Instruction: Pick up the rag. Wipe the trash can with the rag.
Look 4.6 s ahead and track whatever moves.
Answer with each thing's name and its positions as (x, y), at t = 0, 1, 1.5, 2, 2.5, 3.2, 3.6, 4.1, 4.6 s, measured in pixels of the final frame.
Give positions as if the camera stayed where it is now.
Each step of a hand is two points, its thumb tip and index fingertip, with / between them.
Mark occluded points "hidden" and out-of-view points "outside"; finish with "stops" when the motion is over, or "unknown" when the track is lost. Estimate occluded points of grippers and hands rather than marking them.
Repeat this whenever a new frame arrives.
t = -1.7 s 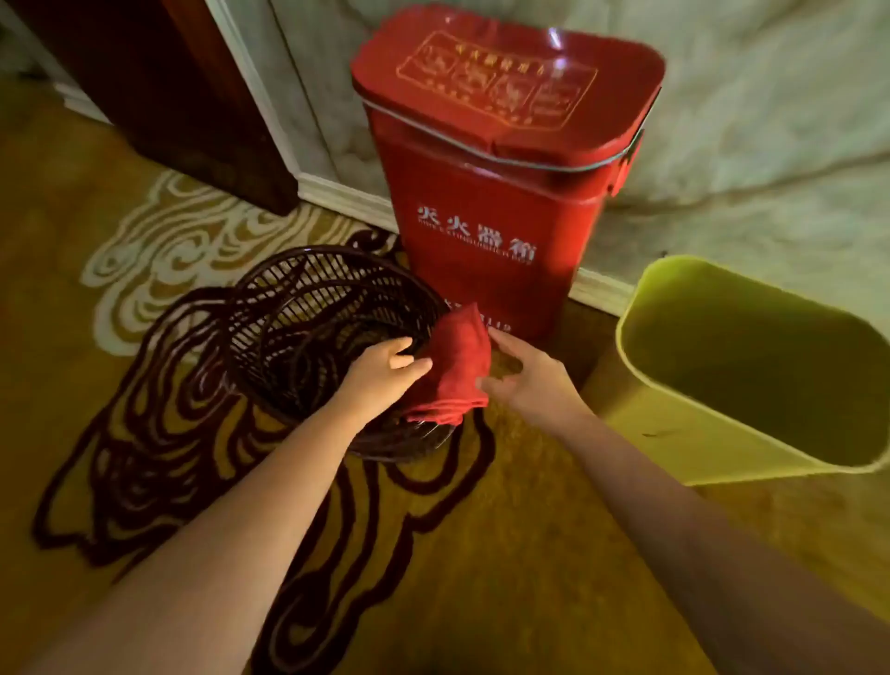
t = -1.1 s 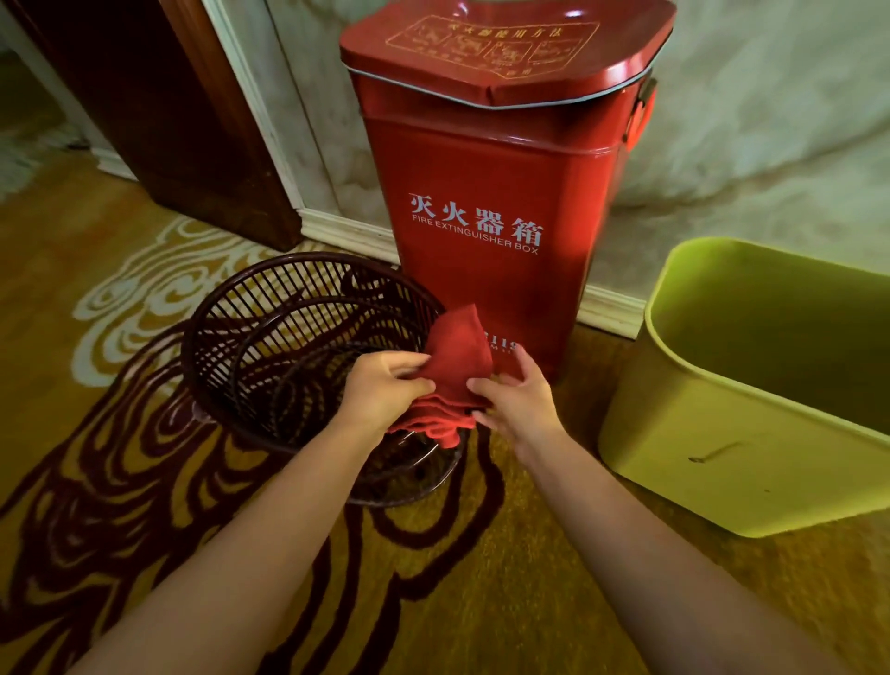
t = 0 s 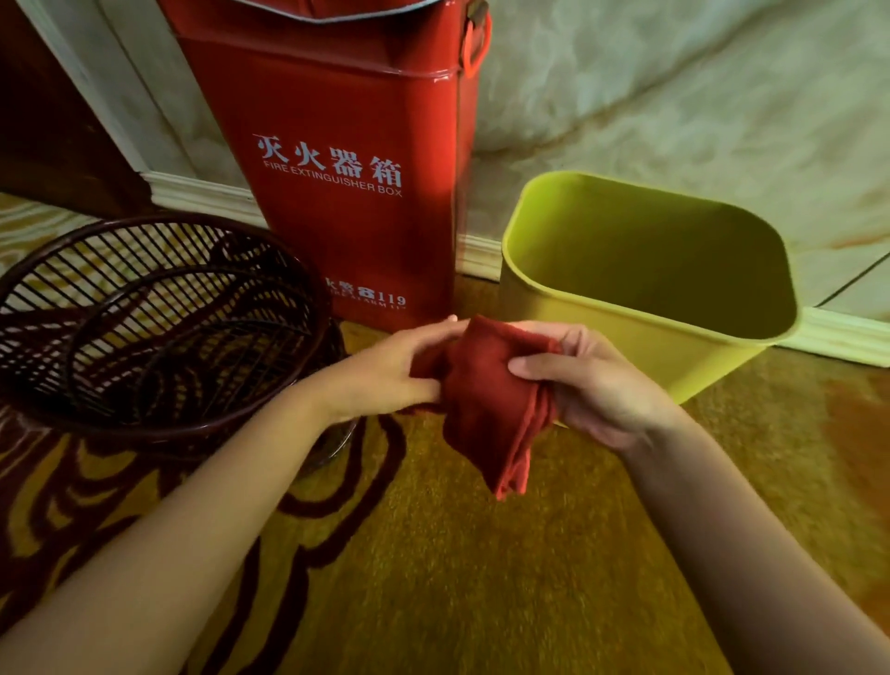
red rag: (489, 398) (463, 423) (549, 477) (650, 472) (723, 256) (640, 316) (635, 285) (644, 270) (689, 370)
yellow-green plastic trash can: (642, 290) (642, 290) (642, 290) (624, 319) (569, 345) (571, 337) (574, 327) (594, 327) (604, 324)
left hand: (459, 393)/(492, 320) (450, 414)/(453, 358) (476, 350)/(466, 276) (615, 305)/(622, 294) (566, 269)/(564, 250) (498, 323)/(546, 257) (525, 308)/(569, 255) (553, 297)/(593, 253) (564, 293)/(620, 238)
right hand: (512, 374)/(476, 339) (471, 455)/(511, 374) (564, 442)/(574, 388) (700, 459)/(727, 405) (700, 281)/(724, 227) (598, 287)/(632, 248) (596, 243)/(609, 210) (602, 255)/(640, 200) (665, 324)/(706, 307)

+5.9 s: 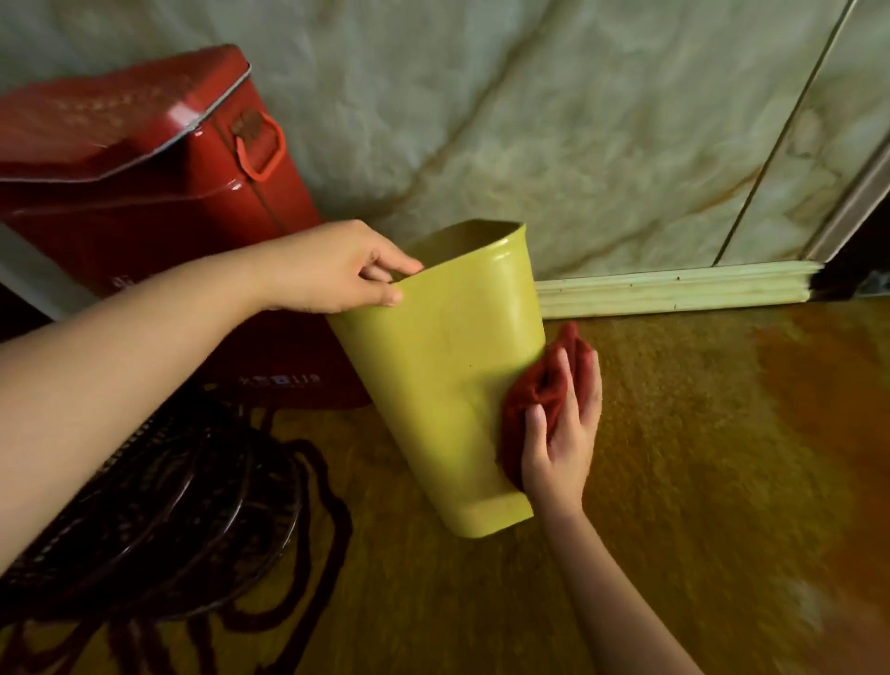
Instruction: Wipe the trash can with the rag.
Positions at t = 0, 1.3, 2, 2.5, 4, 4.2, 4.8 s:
red rag: (545, 404) (598, 378) (553, 351) (517, 346) (565, 362) (560, 346) (557, 311)
yellow-green plastic trash can: (449, 369) (508, 338) (436, 327) (435, 356) (501, 367) (485, 367) (480, 346)
left hand: (397, 299)/(420, 270) (470, 275)/(483, 241) (457, 240)/(450, 238) (375, 334)/(400, 271) (522, 316)/(535, 280) (400, 373)/(431, 376) (426, 321)/(445, 317)
right hand: (537, 394)/(560, 349) (589, 359)/(607, 326) (535, 347)/(554, 308) (482, 348)/(501, 307) (532, 361)/(547, 317) (543, 328)/(548, 292) (551, 280)/(544, 269)

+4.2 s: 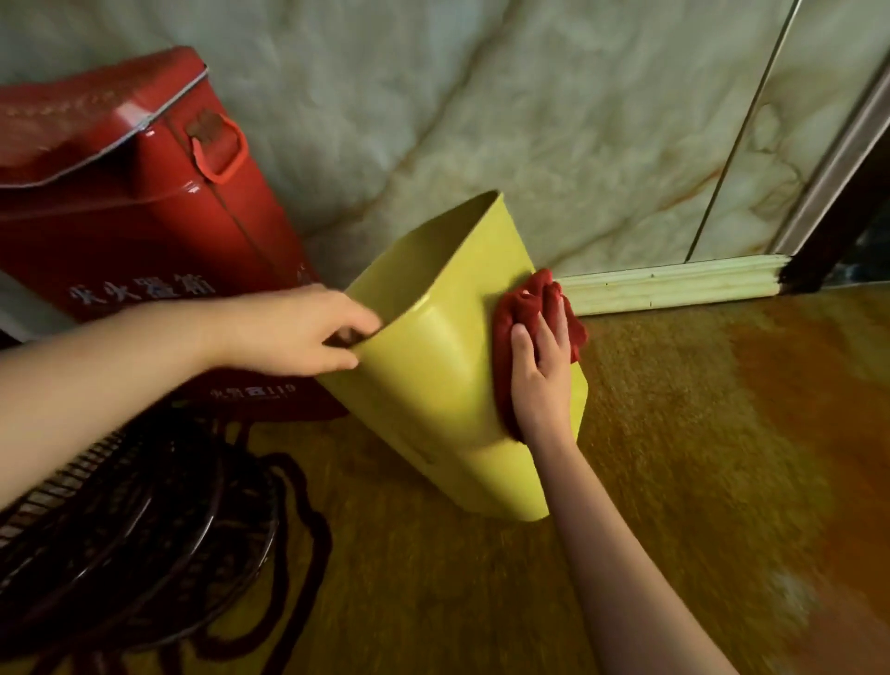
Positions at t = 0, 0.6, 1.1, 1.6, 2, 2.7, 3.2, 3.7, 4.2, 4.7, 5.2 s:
red rag: (531, 341) (530, 308) (570, 344) (505, 299) (498, 269) (624, 402) (638, 393) (604, 341) (478, 392) (565, 385) (560, 384)
yellow-green plastic trash can: (452, 362) (452, 352) (445, 380) (448, 348) (449, 335) (495, 341) (498, 338) (430, 368) (428, 361) (421, 364) (428, 374)
left hand: (366, 372)/(394, 373) (392, 318)/(410, 313) (482, 260)/(503, 239) (389, 279)/(414, 271) (379, 277)/(406, 232) (538, 240)/(550, 239) (443, 280)/(437, 278) (413, 266)/(423, 261) (384, 274)/(425, 245) (382, 281)/(402, 255) (338, 313)/(368, 299)
right hand: (513, 323)/(517, 288) (522, 276)/(516, 267) (590, 327)/(590, 289) (482, 304)/(493, 258) (440, 277)/(459, 234) (622, 378)/(620, 371) (652, 369)/(637, 365) (622, 324)/(613, 305) (430, 453)/(425, 412) (559, 390)/(580, 350) (547, 375)/(567, 353)

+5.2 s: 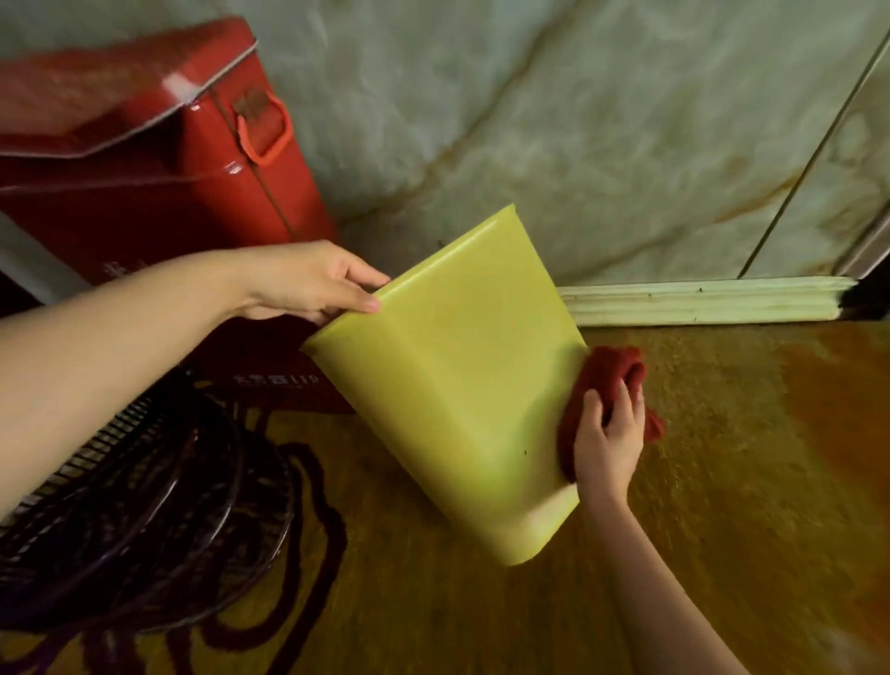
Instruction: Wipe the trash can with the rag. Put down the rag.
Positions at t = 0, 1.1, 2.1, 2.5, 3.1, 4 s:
red rag: (601, 401) (650, 425) (542, 482) (442, 484) (34, 457) (197, 467)
yellow-green plastic trash can: (459, 379) (483, 344) (558, 309) stops
left hand: (376, 311)/(409, 299) (412, 260)/(435, 241) (492, 393)/(497, 351) (419, 468)/(422, 444) outside (162, 470)/(165, 458)
right hand: (589, 391)/(610, 367) (667, 419)/(674, 392) (546, 447)/(545, 405) (458, 474)/(473, 387) (60, 381)/(67, 319) (218, 452)/(217, 429)

